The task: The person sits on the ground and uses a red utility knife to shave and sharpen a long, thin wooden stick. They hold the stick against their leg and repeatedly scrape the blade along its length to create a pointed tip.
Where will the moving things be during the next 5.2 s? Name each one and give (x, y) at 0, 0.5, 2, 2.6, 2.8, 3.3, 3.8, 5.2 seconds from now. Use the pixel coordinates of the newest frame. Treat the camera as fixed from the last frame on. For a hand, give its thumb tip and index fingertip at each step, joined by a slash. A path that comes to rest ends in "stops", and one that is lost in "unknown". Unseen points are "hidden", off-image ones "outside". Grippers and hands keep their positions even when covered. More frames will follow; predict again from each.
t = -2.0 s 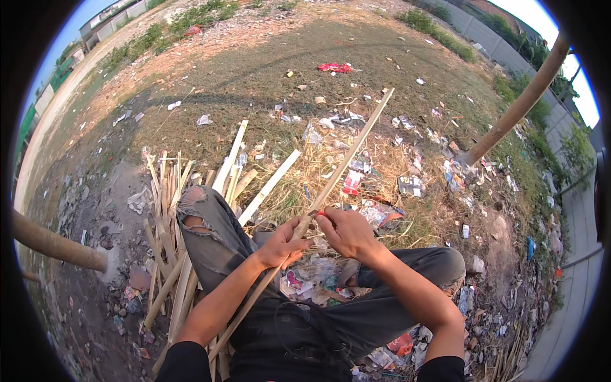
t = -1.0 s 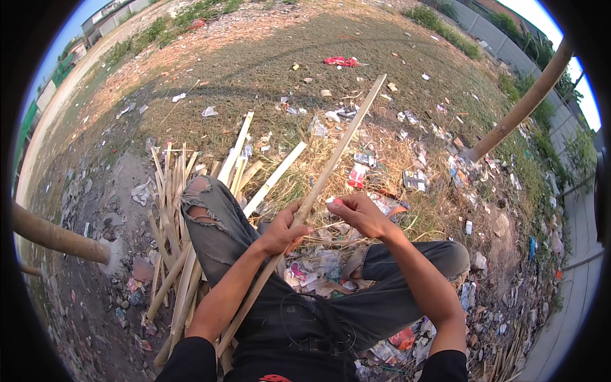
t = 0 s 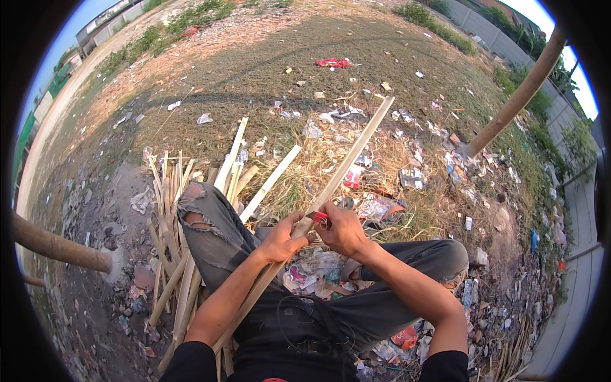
long thin wooden stick: (306, 223) (287, 210) (305, 222) (292, 218) (294, 218) (295, 219) (296, 225) (296, 232)
red utility knife: (320, 219) (298, 271) (317, 217) (307, 225) (308, 225) (311, 228) (326, 247) (309, 235)
left hand: (311, 240)/(311, 220) (302, 223)/(301, 201) (304, 241)/(310, 221) (305, 228)/(302, 204) (306, 226)/(305, 206) (307, 226)/(307, 212) (306, 230)/(309, 223) (315, 238)/(306, 230)
right hand: (315, 225)/(322, 214) (299, 268)/(301, 253) (310, 225)/(319, 219) (307, 230)/(311, 229) (307, 231)/(311, 230) (312, 232)/(313, 239) (311, 229)/(318, 250) (311, 233)/(322, 248)

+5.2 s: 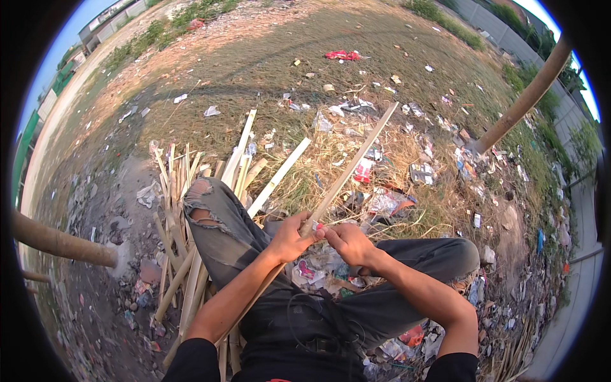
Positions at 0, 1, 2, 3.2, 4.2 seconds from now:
long thin wooden stick: (307, 227) (316, 232) (328, 249) (330, 255) (336, 270)
red utility knife: (321, 230) (340, 234) (393, 201) (485, 170) (494, 242)
left hand: (327, 234)/(317, 225) (317, 250)/(327, 240) (326, 286)/(328, 262) (294, 309)/(297, 287) (283, 290)/(298, 268)
right hand: (323, 228)/(333, 244) (332, 239)/(354, 251) (382, 198)/(389, 217) (489, 146)/(482, 168) (497, 229)/(487, 226)

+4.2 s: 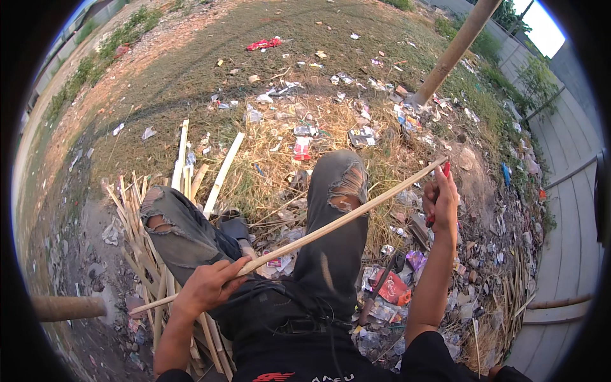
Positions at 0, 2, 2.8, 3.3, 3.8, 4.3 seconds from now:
long thin wooden stick: (284, 250) (308, 239) stops
red utility knife: (443, 181) (335, 236) (332, 234) (331, 235) (331, 236) (353, 229)
left hand: (242, 283)/(247, 258) (304, 254)/(295, 245) (306, 253)/(298, 247) (306, 253)/(299, 246) stops
right hand: (442, 167)/(431, 167) (329, 234)/(335, 242) (329, 231)/(333, 254) (328, 234)/(331, 253) (326, 233)/(336, 255) (334, 229)/(338, 240)

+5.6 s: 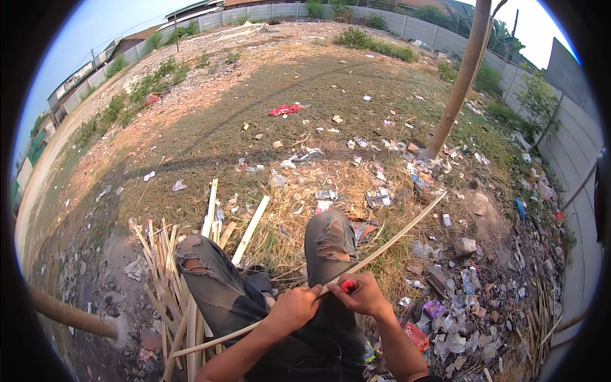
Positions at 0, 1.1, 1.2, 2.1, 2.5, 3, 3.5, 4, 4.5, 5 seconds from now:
red utility knife: (347, 286) (371, 277) (361, 279) (351, 284) (350, 283) (362, 283) (358, 293) (376, 282) (352, 287) (348, 291)
right hand: (330, 289)/(341, 294) (368, 273)/(369, 285) (359, 278)/(361, 290) (347, 284)/(350, 301) (347, 281)/(354, 299) (356, 279)/(355, 297) (337, 300)/(343, 308) (373, 281)/(374, 292) (348, 286)/(349, 297) (340, 289)/(348, 310)

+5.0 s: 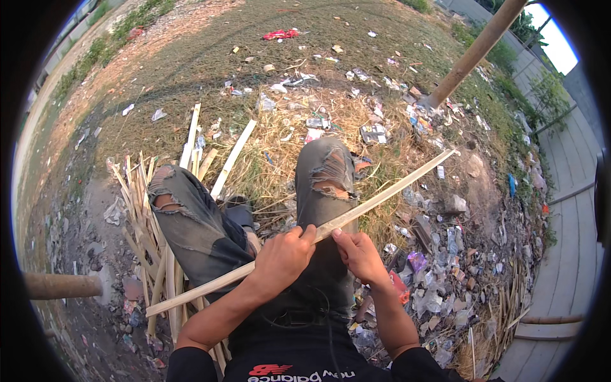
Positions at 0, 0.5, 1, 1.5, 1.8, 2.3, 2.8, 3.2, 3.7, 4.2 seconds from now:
long thin wooden stick: (321, 232) (321, 234) (321, 234) (322, 234) (323, 235) (325, 225) (324, 227) (323, 227) (318, 230) (294, 253)
red utility knife: (341, 235) (365, 221) (347, 234) (351, 236) (364, 235) (371, 229) (363, 232) (343, 240) (332, 239) (351, 231)
left hand: (312, 249)/(311, 227) (313, 248)/(313, 228) (312, 250)/(312, 227) (314, 250)/(312, 227) (323, 250)/(315, 226) (325, 241)/(318, 216) (324, 242)/(312, 217) (324, 242)/(312, 216) (311, 248)/(300, 224) (286, 273)/(278, 247)
right hand: (333, 232)/(339, 256) (363, 221)/(362, 235) (342, 230)/(344, 245) (349, 229)/(352, 252) (343, 232)/(345, 239) (348, 224)/(347, 229) (358, 232)/(358, 243) (335, 242)/(345, 251) (322, 244)/(333, 248) (345, 232)/(349, 242)

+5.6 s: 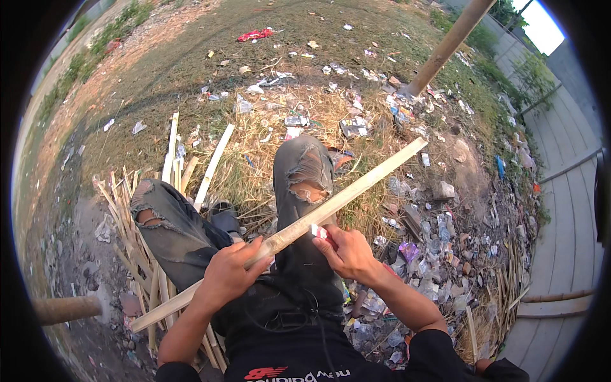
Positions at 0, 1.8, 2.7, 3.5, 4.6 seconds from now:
long thin wooden stick: (275, 244) (241, 258) stops
left hand: (269, 262)/(260, 238) (236, 275)/(229, 249) stops
right hand: (316, 241)/(331, 242) (551, 321)/(543, 301) (541, 311)/(536, 282) (535, 311)/(534, 278) (548, 315)/(557, 274)

